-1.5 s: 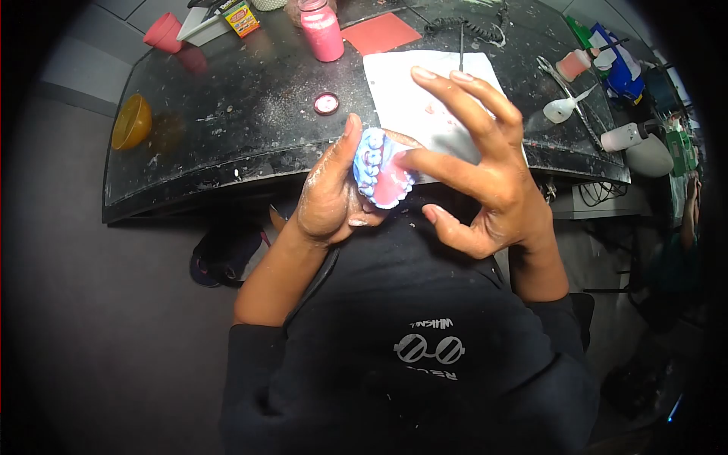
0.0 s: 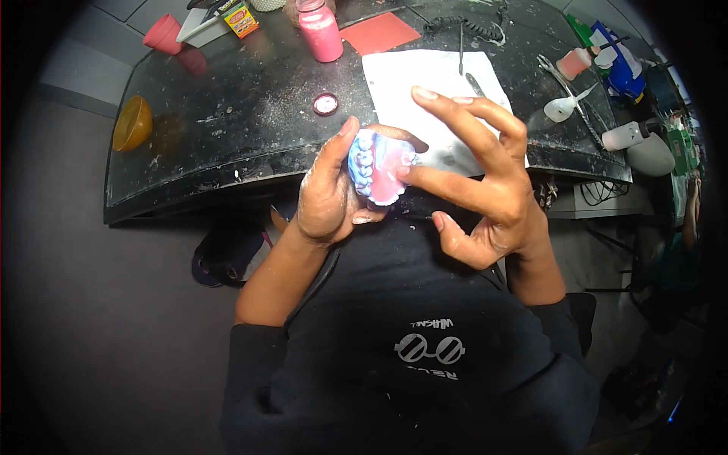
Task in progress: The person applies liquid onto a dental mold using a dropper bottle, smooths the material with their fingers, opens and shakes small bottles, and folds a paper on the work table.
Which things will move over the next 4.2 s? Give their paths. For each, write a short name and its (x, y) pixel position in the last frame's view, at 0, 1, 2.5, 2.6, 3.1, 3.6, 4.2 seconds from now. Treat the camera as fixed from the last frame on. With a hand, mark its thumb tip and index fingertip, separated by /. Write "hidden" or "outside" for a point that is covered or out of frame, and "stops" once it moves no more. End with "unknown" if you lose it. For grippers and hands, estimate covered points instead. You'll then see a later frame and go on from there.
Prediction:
blue dental mold with pink acrylic: (380, 167) (384, 155) (376, 172) (375, 171) (377, 168) (394, 143) (378, 129)
left hand: (335, 112)/(410, 134) (337, 132)/(400, 97) (330, 118)/(408, 129) (327, 118)/(406, 130) (334, 129)/(408, 121) (373, 165)/(353, 83) (386, 162)/(347, 76)
right hand: (453, 219)/(417, 172) (450, 202)/(412, 150) (463, 210)/(425, 155) (467, 210)/(427, 151) (448, 204)/(404, 160) (454, 200)/(411, 144) (548, 98)/(592, 69)

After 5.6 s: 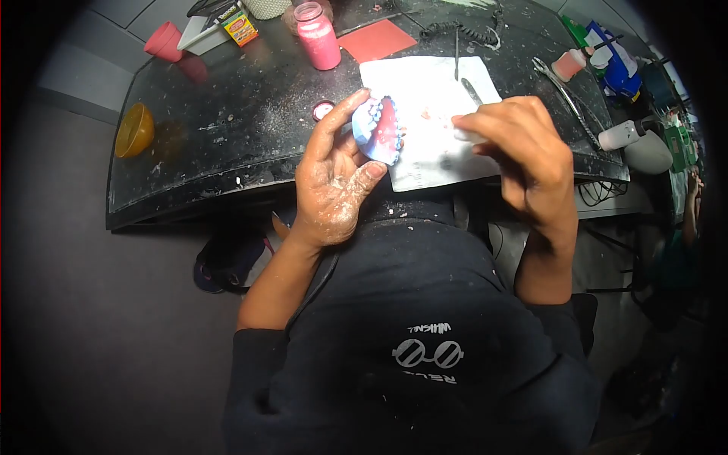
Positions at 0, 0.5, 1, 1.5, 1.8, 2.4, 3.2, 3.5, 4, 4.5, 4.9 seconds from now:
blue dental mold with pink acrylic: (378, 130) (376, 130) (378, 136) (392, 148) (397, 150) (399, 154) (388, 154) (395, 152) (385, 148) (378, 153) (375, 173)
white dropper bottle with long nozzle: (470, 132) (517, 121) (544, 116) stops
left hand: (389, 161)/(357, 90) (386, 163)/(356, 88) (385, 164)/(358, 91) (396, 181)/(370, 99) (399, 186)/(376, 103) (396, 191)/(390, 108) (355, 175)/(392, 116) (384, 181)/(389, 107) (349, 168)/(382, 101) (312, 122)/(396, 119) (319, 119)/(405, 139)
right hand: (496, 151)/(468, 115) (541, 98)/(553, 84) (541, 77)/(549, 72) (431, 213)/(415, 151) (436, 210)/(411, 152) (447, 212)/(411, 165) (447, 229)/(411, 156) (442, 245)/(403, 180) (456, 213)/(423, 152) (460, 204)/(445, 133) (451, 230)/(426, 166)

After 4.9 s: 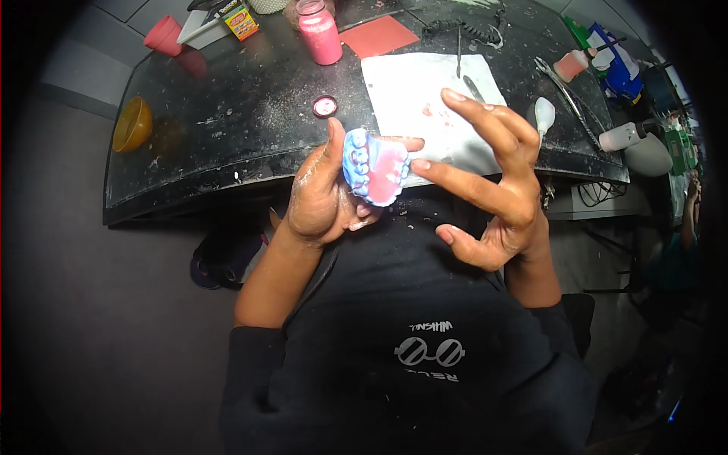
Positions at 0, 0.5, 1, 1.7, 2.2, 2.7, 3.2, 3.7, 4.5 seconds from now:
blue dental mold with pink acrylic: (375, 168) (379, 179) (318, 133) (246, 84) (229, 91) (222, 107) (222, 109) (223, 110) (244, 104)
left hand: (319, 113)/(407, 135) (326, 116)/(405, 148) (265, 92)/(356, 97) (225, 90)/(239, 65) (194, 96)/(221, 71) (178, 99)/(219, 81) unknown
right hand: (452, 227)/(428, 162) (442, 214)/(423, 156) (574, 117)/(577, 97) (571, 113)/(573, 101) (573, 114)/(574, 104) (572, 113)/(572, 105) (572, 113)/(571, 106) (573, 113)/(571, 106) (570, 121)/(573, 101)

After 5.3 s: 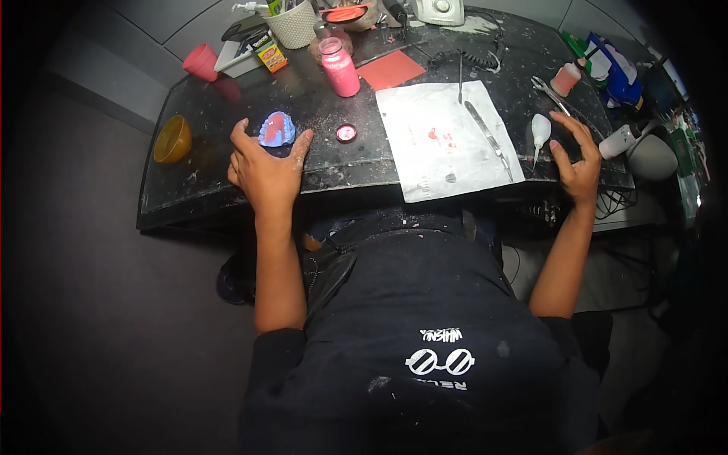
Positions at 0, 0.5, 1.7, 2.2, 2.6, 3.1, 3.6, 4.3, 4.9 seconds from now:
blue dental mold with pink acrylic: (276, 130) (276, 128) (389, 193) (385, 203) (370, 204) (377, 218) (377, 222) (379, 193) (385, 184)
white dropper bottle with long nozzle: (540, 130) (540, 130) (494, 174) (465, 177) (540, 117) (544, 124) stops
left hand: (309, 134)/(244, 119) (299, 127)/(250, 118) (392, 234)/(374, 149) (365, 218)/(378, 157) (324, 179)/(385, 169) (328, 177)/(398, 188) (337, 176)/(402, 197) (351, 205)/(376, 151) (402, 227)/(367, 149)
right hand: (556, 139)/(556, 113) (554, 142)/(552, 115) (489, 188)/(490, 153) (464, 195)/(464, 160) (535, 112)/(539, 99) (427, 279)/(399, 211) (425, 260)/(399, 204) (438, 229)/(420, 164) (423, 250)/(391, 191)

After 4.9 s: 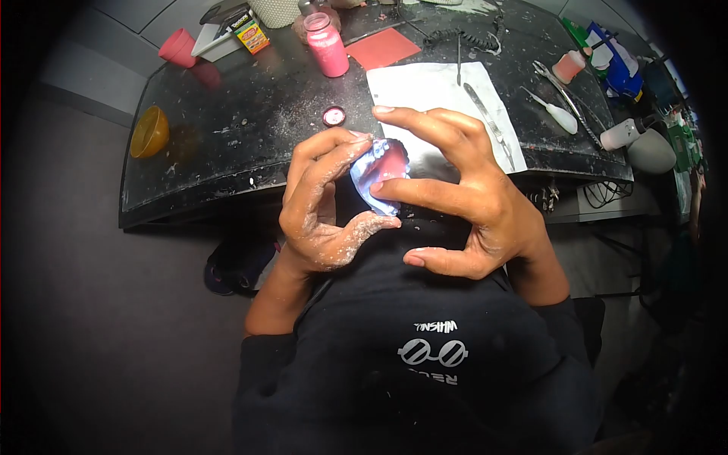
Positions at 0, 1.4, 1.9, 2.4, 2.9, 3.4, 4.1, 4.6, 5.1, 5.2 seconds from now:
blue dental mold with pink acrylic: (381, 176) (340, 159) (350, 153) (378, 167) (375, 167) (370, 165) (373, 168) stops
white dropper bottle with long nozzle: (562, 118) hidden (569, 123) (497, 139) (492, 141) (559, 119) (579, 125) stops
left hand: (400, 223)/(362, 138) (351, 207)/(297, 124) (361, 199)/(317, 113) (390, 212)/(347, 122) (390, 214)/(347, 123) (386, 209)/(342, 122) (385, 212)/(343, 125) (399, 217)/(352, 131) (400, 201)/(355, 154) (399, 198)/(355, 154)
right hand: (424, 251)/(389, 186) (548, 149)/(555, 110) (559, 123)/(565, 106) (496, 143)/(489, 117) (492, 146)/(486, 121) (551, 118)/(559, 102) (412, 256)/(394, 145) (401, 255)/(396, 142) (389, 257)/(392, 147) (390, 257)/(393, 148)

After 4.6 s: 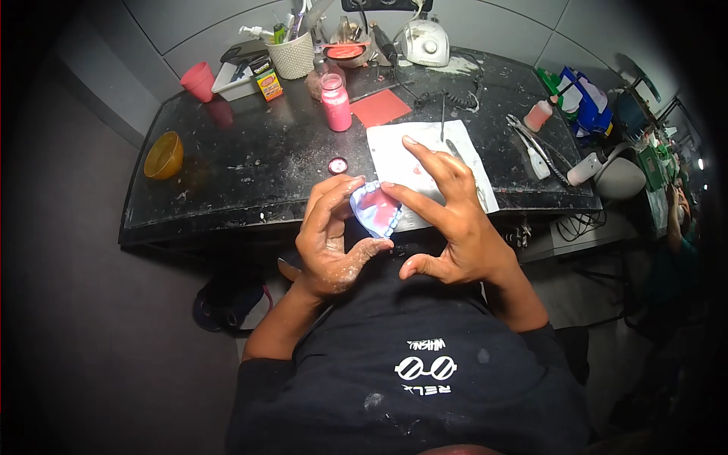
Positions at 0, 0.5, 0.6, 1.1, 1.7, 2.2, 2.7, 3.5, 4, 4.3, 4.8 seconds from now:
left hand: (393, 246)/(360, 176) (393, 234)/(363, 193) (392, 232)/(363, 193) (397, 235)/(361, 195) (391, 245)/(348, 177) (378, 241)/(347, 172) (364, 237)/(353, 172) (358, 231)/(352, 171) (391, 241)/(343, 186) (393, 235)/(357, 199) (393, 235)/(353, 195)
right hand: (396, 275)/(393, 186) (386, 277)/(390, 189) (386, 277)/(391, 190) (382, 283)/(383, 188) (381, 268)/(386, 181) (387, 269)/(384, 189) (392, 269)/(385, 200) (402, 258)/(399, 197) (393, 263)/(391, 198) (392, 267)/(391, 203) (393, 270)/(389, 204)

